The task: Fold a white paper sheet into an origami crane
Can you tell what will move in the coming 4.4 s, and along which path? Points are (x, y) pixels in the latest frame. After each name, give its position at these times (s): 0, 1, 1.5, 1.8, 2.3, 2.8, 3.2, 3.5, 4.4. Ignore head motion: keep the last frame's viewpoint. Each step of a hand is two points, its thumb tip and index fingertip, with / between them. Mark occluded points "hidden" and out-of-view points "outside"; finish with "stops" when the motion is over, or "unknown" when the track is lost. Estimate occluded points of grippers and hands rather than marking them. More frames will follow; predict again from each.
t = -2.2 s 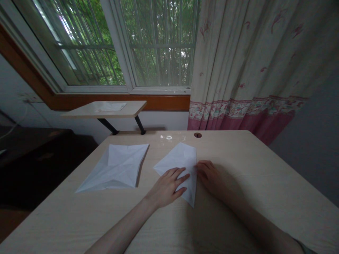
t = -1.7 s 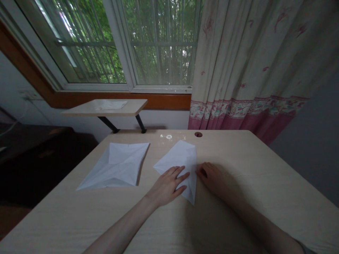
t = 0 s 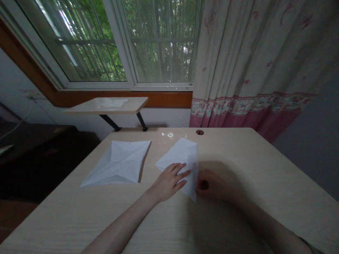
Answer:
left hand: (186, 182)/(191, 172) (186, 182)/(192, 172) (184, 182)/(191, 173) (183, 180)/(190, 174) (189, 188)/(187, 174) (187, 187)/(185, 176) (187, 186)/(186, 178) (187, 190)/(188, 179) (179, 172)/(180, 170)
right hand: (199, 190)/(201, 190) (201, 201)/(201, 200) (198, 198)/(200, 194) (199, 176)/(201, 181) (203, 170)/(195, 163) (201, 172)/(193, 168) (202, 172)/(198, 174) (205, 169)/(201, 171) (206, 163)/(205, 168)

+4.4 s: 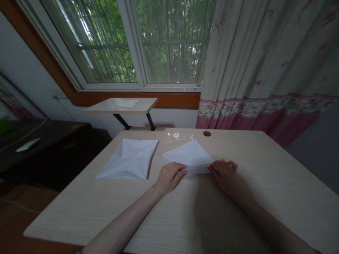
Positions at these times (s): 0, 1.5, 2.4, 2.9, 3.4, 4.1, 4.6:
white origami paper: (189, 158) (189, 163) (193, 159) (194, 161) (190, 160) (189, 161) (194, 164)
left hand: (185, 172)/(186, 170) (176, 160)/(175, 154) (187, 171)/(195, 165) (186, 170)/(191, 159) (186, 169)/(179, 159) (185, 171)/(179, 153) (184, 169)/(178, 149)
right hand: (212, 165)/(211, 170) (206, 170)/(205, 174) (208, 172)/(204, 171) (208, 175)/(203, 177) (202, 179)/(199, 180) (202, 183)/(194, 177) (201, 186)/(195, 181)

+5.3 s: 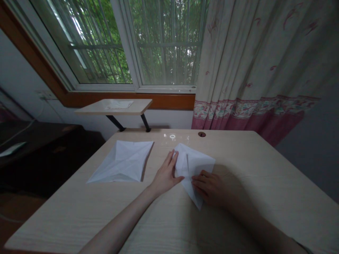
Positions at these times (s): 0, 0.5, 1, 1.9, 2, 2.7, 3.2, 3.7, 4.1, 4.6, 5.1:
left hand: (182, 177)/(179, 152) (184, 177)/(180, 152) (182, 174)/(178, 151) (183, 178)/(180, 153) (183, 178)/(180, 153) (180, 172)/(178, 153) (183, 179)/(180, 154) (185, 188)/(180, 155) (186, 193)/(180, 159) (189, 203)/(181, 163) (191, 208)/(184, 163)
right hand: (197, 188)/(192, 187) (193, 176)/(195, 179) (192, 172)/(195, 178) (192, 173)/(194, 176) (192, 173)/(194, 176) (193, 171)/(196, 174) stops

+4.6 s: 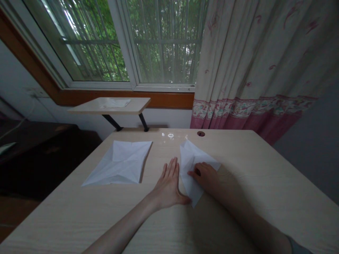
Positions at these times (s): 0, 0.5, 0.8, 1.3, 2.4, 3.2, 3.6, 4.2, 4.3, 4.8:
white origami paper: (194, 164) (194, 164) (194, 164) (194, 164) (192, 165) (190, 165) (189, 165) (186, 165) (186, 165) (187, 163)
left hand: (189, 203)/(181, 163) (191, 209)/(183, 163) (192, 208)/(183, 161) (179, 172)/(177, 155) (178, 169)/(182, 157) (183, 176)/(183, 177) (185, 179)/(187, 172) (178, 173)/(187, 170) (176, 172)/(186, 170) (186, 181)/(186, 171)
right hand: (193, 170)/(196, 174) (193, 171)/(197, 175) (194, 171)/(196, 174) (194, 171)/(196, 174) (195, 169)/(196, 174) (196, 170)/(196, 175) (196, 172)/(194, 172) (197, 175)/(190, 169) stops

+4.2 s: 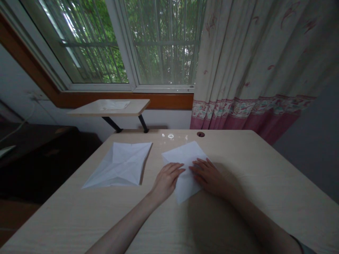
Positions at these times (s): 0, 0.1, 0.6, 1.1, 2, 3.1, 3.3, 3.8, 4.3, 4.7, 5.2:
left hand: (178, 174)/(187, 171) (177, 174)/(186, 171) (187, 182)/(186, 172) (189, 193)/(184, 169) (184, 178)/(184, 177) (181, 173)/(181, 168) (182, 174)/(182, 168) (181, 177)/(186, 168) (182, 179)/(187, 168) (185, 180)/(188, 172) (181, 183)/(192, 176)
right hand: (197, 176)/(191, 169) (197, 176)/(190, 169) (198, 175)/(190, 168) (197, 175)/(192, 171) (198, 187)/(192, 177) (202, 165)/(207, 148) (201, 167)/(212, 150) (200, 167)/(207, 150) (198, 170)/(204, 151) (198, 168)/(204, 150) (198, 167)/(204, 150)

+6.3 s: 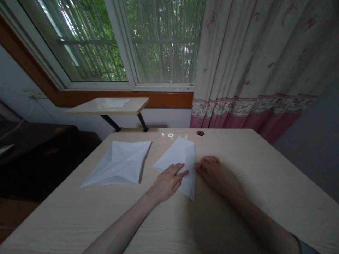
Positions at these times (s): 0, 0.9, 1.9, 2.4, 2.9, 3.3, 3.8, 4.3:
right hand: (200, 166)/(200, 169) (199, 169)/(201, 173) (198, 180)/(200, 183) (197, 187)/(201, 188) (198, 193)/(201, 194) (199, 197)/(201, 197) (197, 203)/(201, 197) (199, 167)/(199, 173)

